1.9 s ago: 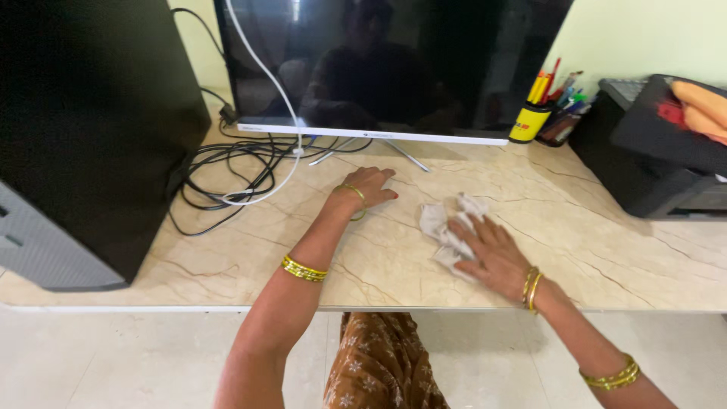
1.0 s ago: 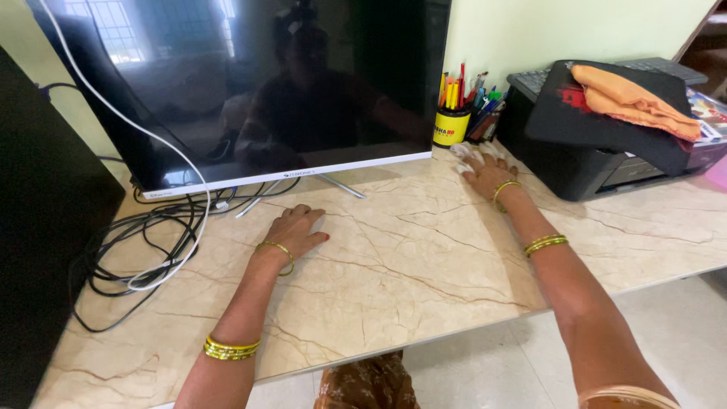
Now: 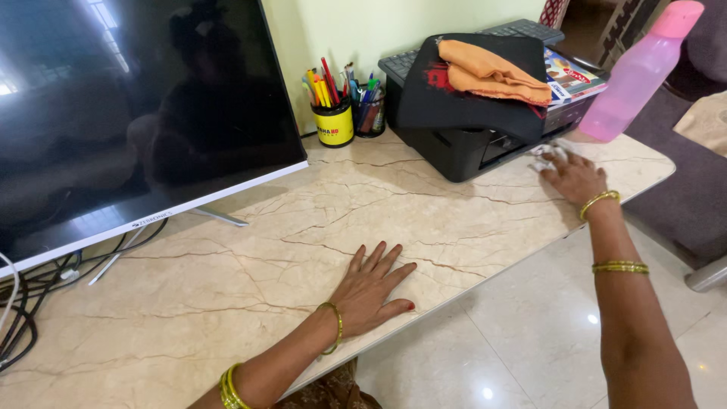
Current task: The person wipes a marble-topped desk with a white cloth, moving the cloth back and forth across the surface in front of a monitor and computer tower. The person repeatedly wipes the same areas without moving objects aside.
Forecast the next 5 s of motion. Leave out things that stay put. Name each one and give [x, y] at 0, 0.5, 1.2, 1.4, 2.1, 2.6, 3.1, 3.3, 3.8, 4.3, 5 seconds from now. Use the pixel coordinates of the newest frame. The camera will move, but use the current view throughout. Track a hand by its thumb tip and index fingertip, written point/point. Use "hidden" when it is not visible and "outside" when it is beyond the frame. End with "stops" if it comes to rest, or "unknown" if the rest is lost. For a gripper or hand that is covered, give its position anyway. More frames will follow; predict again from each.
white cloth: [553, 157] [597, 175] [413, 252] [308, 276] [120, 403] outside outside outside outside outside outside
left hand: [414, 306]/[412, 264] [414, 303]/[412, 261] [428, 315]/[420, 251] [376, 345]/[360, 274] outside/[154, 375] outside outside outside outside outside/[92, 373] outside
right hand: [544, 168]/[552, 151] [577, 188]/[588, 173] [410, 312]/[404, 264] [339, 342]/[315, 302] [114, 362]/[102, 341] [128, 393]/[123, 382] [136, 399]/[126, 390] [135, 402]/[125, 393] [125, 404]/[121, 393] [110, 386]/[86, 366] outside/[117, 393]

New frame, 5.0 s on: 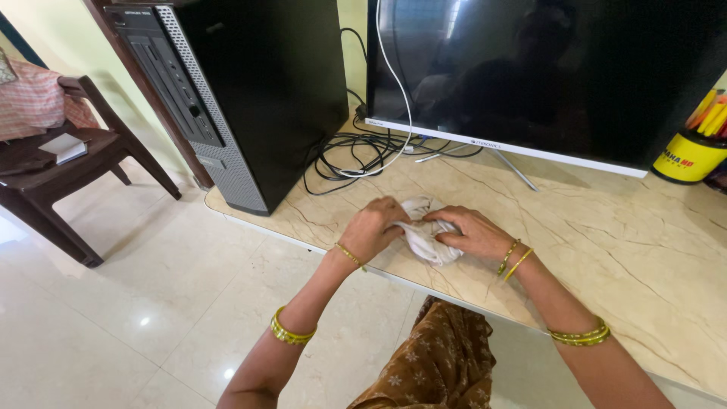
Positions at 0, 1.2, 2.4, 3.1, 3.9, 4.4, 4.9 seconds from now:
white cloth: [426, 231] [439, 176] [487, 172] [559, 189] [537, 182] [702, 240] [536, 232]
left hand: [403, 233]/[408, 223] [398, 210]/[386, 183] [498, 193]/[489, 167] [511, 234]/[505, 197] [503, 232]/[501, 196] stops
right hand: [437, 239]/[426, 219] [432, 191]/[440, 176] [476, 198]/[480, 183] [561, 194]/[562, 189] [537, 180]/[545, 181] [692, 255]/[688, 249] [538, 258]/[537, 229]

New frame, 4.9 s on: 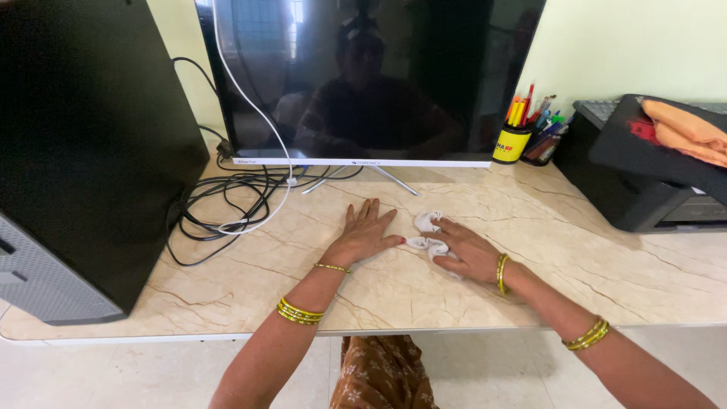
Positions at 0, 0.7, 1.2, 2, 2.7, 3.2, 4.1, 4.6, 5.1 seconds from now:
white cloth: [431, 236] [413, 227] [557, 207] [547, 186] [575, 280] [498, 207] [335, 230] [383, 208] [375, 223]
left hand: [403, 242]/[393, 210] [397, 232]/[385, 205] [399, 236]/[386, 207] [397, 236]/[387, 209] [399, 239]/[388, 209] [396, 232]/[386, 210] [351, 179]/[341, 170] [358, 189]/[345, 180] [418, 257]/[406, 217]
right hand: [439, 260]/[430, 232] [415, 252]/[409, 224] [541, 216]/[548, 207] [539, 195]/[546, 186] [560, 303]/[574, 280] [491, 228]/[496, 211] [334, 247]/[334, 224] [379, 231]/[380, 205] [402, 189]/[389, 194]

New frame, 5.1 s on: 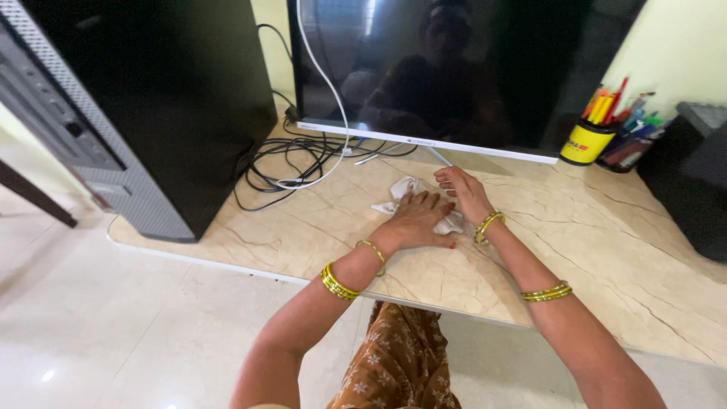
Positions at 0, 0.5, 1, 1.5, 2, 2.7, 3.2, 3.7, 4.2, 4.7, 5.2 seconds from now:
white cloth: [416, 202] [320, 191] [250, 227] [427, 257] [367, 189] [449, 190] [474, 167] [516, 175] [587, 174] [586, 240] [348, 179]
left hand: [455, 241]/[449, 200] [366, 206]/[352, 181] [298, 229]/[277, 206] [470, 303]/[470, 272] [412, 206]/[398, 186] [487, 224]/[483, 199] [513, 180]/[500, 165] [553, 206]/[547, 184] [627, 211]/[627, 193] [605, 288]/[618, 262] [388, 202]/[379, 177]
right hand: [448, 171]/[435, 176] [421, 197]/[416, 198] [414, 202]/[413, 203] [424, 193]/[423, 193] [483, 185]/[463, 177] [602, 155]/[593, 147] [582, 188]/[577, 178] [602, 176]/[594, 166] [646, 174]/[643, 166] [632, 189]/[630, 184] [612, 192]/[611, 184]

